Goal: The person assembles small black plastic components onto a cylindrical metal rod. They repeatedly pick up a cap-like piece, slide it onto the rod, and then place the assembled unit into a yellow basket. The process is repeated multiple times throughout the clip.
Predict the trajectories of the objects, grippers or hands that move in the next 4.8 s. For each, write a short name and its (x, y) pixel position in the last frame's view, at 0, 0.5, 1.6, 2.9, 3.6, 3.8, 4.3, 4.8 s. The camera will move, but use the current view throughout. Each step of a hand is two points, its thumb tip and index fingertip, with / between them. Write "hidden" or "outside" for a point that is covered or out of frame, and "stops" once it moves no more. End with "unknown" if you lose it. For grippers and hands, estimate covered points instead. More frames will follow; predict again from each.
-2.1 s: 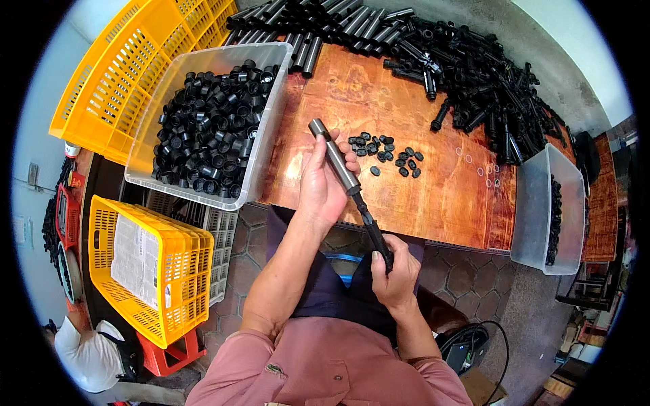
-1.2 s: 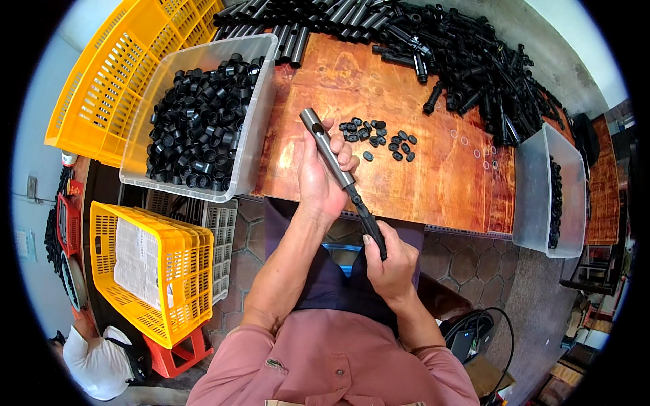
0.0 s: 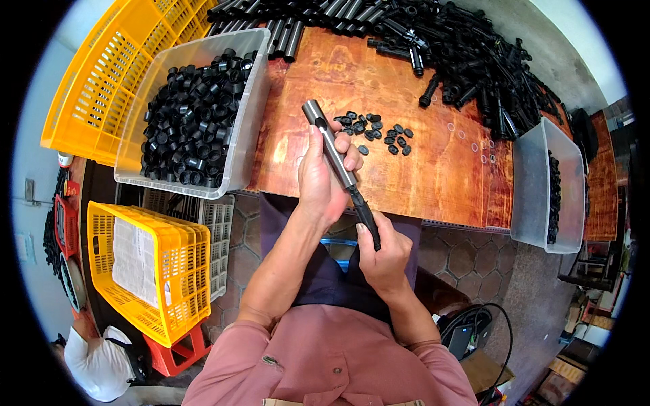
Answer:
gray metal tube with side hole: (330, 144) (334, 141) (425, 202) (424, 202) (415, 195) (392, 199) (332, 154) (346, 162)
long black plastic insert: (366, 215) (364, 211) (371, 266) (377, 255) (374, 257) (374, 264) (364, 222) (379, 234)
left hand: (311, 127)/(340, 126) (324, 139)/(348, 139) (404, 245)/(414, 212) (389, 237)/(405, 232) (383, 214)/(402, 232) (386, 191)/(403, 208) (304, 117)/(338, 121) (313, 128)/(342, 131)
right hand: (362, 224)/(370, 211) (359, 219)/(369, 204) (440, 168)/(438, 156) (462, 167)/(448, 154) (450, 155)/(430, 141) (413, 151)/(390, 139) (360, 233)/(361, 210) (414, 243)/(419, 193)

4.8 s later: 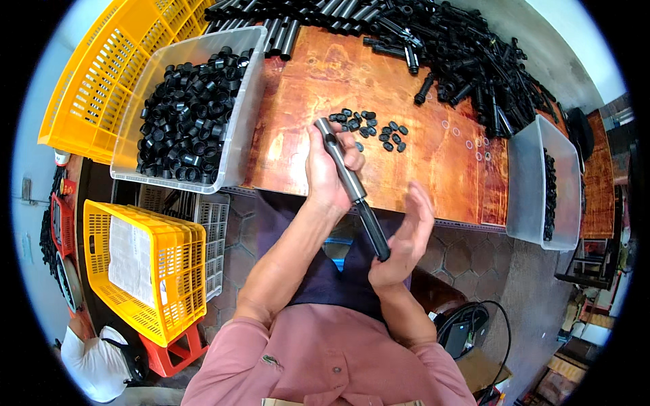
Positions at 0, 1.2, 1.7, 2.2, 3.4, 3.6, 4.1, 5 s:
gray metal tube with side hole: (341, 159) (315, 170) (336, 176) (348, 168) (345, 169) (341, 170) (331, 176) (331, 180)
long black plastic insert: (374, 230) (358, 228) (357, 224) (383, 208) (381, 211) (378, 213) (369, 213) (369, 220)
left hand: (309, 125)/(338, 129) (278, 139)/(308, 134) (305, 140)/(332, 138) (315, 129)/(322, 117) (323, 134)/(321, 119) (318, 134)/(320, 122) (303, 136)/(319, 147) (314, 140)/(319, 153)
right hand: (410, 239)/(414, 190) (427, 240)/(424, 183) (383, 227)/(397, 204) (392, 207)/(387, 202) (377, 216)/(388, 207) (374, 218)/(385, 209) (360, 221)/(377, 211) (360, 226)/(375, 216)

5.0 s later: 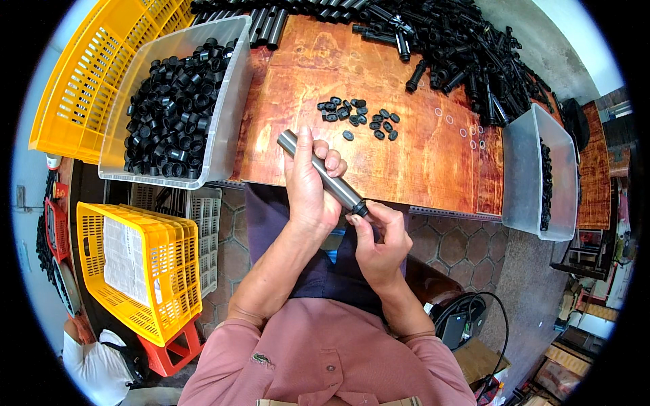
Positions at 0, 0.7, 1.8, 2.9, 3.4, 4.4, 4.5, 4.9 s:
gray metal tube with side hole: (320, 171) (320, 172) (337, 189) (314, 170) (314, 173) (304, 171) stops
long black plastic insert: (361, 210) (358, 212) (372, 234) (357, 215) (360, 217) (351, 216) stops
left hand: (301, 129)/(307, 142) (298, 131)/(306, 142) (320, 142)/(333, 161) (284, 136)/(307, 136) (287, 139)/(310, 139) (271, 136)/(295, 129) (272, 135)/(296, 129) (272, 133)/(304, 125)
right hand: (352, 217)/(367, 206) (350, 218)/(366, 207) (415, 180)/(381, 167) (352, 224)/(368, 209) (356, 226)/(371, 210) (346, 228)/(362, 211) stops

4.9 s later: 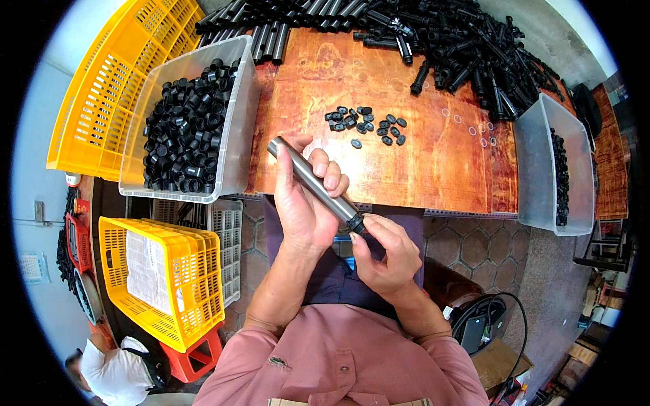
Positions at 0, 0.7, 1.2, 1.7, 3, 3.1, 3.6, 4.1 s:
gray metal tube with side hole: (313, 180) (317, 181) (315, 180) (321, 182) (342, 186) (337, 181) (377, 199) (379, 201)
long black plastic insert: (356, 223) (360, 222) (362, 216) (362, 219) (373, 233) (365, 230) hidden hidden
left hand: (278, 147)/(308, 137) (287, 152)/(310, 143) (287, 153)/(307, 146) (294, 149)/(318, 159) (309, 155)/(345, 161) (303, 150)/(337, 153) (346, 213)/(341, 176) (210, 176)/(209, 160)
right hand: (355, 233)/(369, 219) (357, 232)/(370, 215) (357, 226)/(368, 210) (356, 229)/(372, 211) (430, 189)/(403, 168) (404, 195)/(394, 178) (382, 221)/(373, 214) (374, 230)/(370, 213)

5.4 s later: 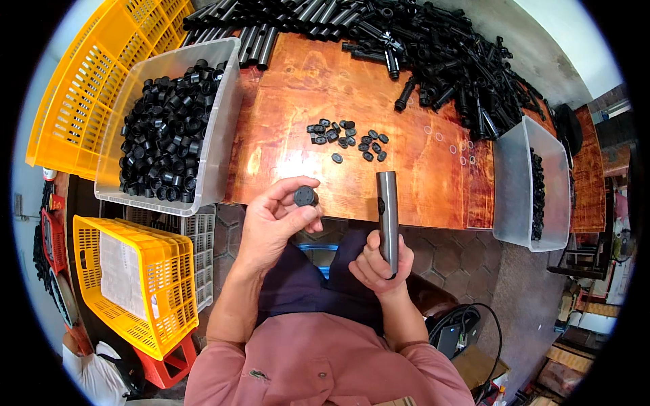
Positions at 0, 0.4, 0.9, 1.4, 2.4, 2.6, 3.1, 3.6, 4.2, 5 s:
gray metal tube with side hole: (388, 222) (387, 225) (345, 237) (351, 237) (348, 236) (344, 238) (356, 247) (348, 242) (344, 259) (345, 247)
round black plastic cap: (306, 197) (311, 186) (317, 201) (323, 205) (321, 203) (316, 210) (350, 244) (332, 231) (330, 227) (329, 223)
left hand: (310, 205)/(314, 182) (303, 182)/(321, 173) (308, 191)/(332, 181) (315, 207)/(331, 184) (313, 208)/(329, 191) (304, 208)/(330, 194) (344, 235)/(359, 222) (324, 216)/(352, 222) (331, 223)/(340, 246) (319, 227)/(338, 212)
right hand: (404, 234)/(373, 244) (393, 245)/(361, 244) (345, 256)/(358, 236) (350, 257)/(364, 238) (346, 254)/(362, 232) (345, 256)/(358, 232) (342, 251)/(349, 231) (338, 250)/(350, 230) (334, 269)/(350, 241) (335, 272)/(336, 262)

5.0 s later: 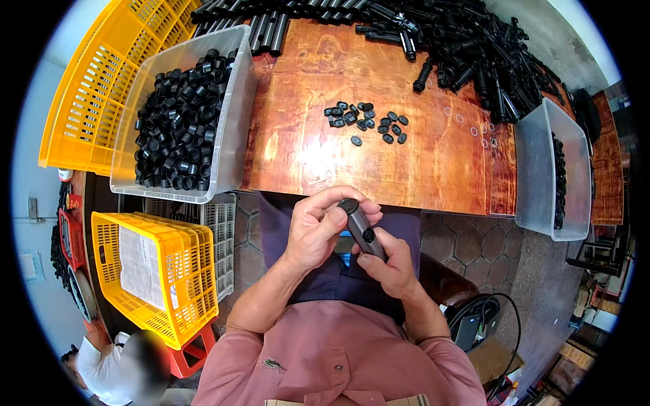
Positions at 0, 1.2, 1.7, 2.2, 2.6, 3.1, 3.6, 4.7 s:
gray metal tube with side hole: (366, 232) (370, 237) (368, 244) (360, 241) (358, 241) (367, 231) (371, 238) (370, 209)
round black plastic cap: (348, 207) (351, 220) (347, 226) (350, 221) (352, 217) (354, 212) hidden (355, 169)
left hand: (338, 211)/(358, 195) (327, 205)/(366, 197) (354, 204)/(384, 214) (345, 197)/(372, 201) (341, 198)/(367, 196) (343, 192)/(379, 205) (362, 205)/(377, 229) unknown
right hand: (356, 258)/(357, 248) (367, 263)/(366, 248) (361, 265)/(363, 243) (352, 258)/(362, 241) (352, 257)/(361, 236) (355, 243)/(367, 228) (358, 250)/(370, 229) (379, 228)/(364, 214)

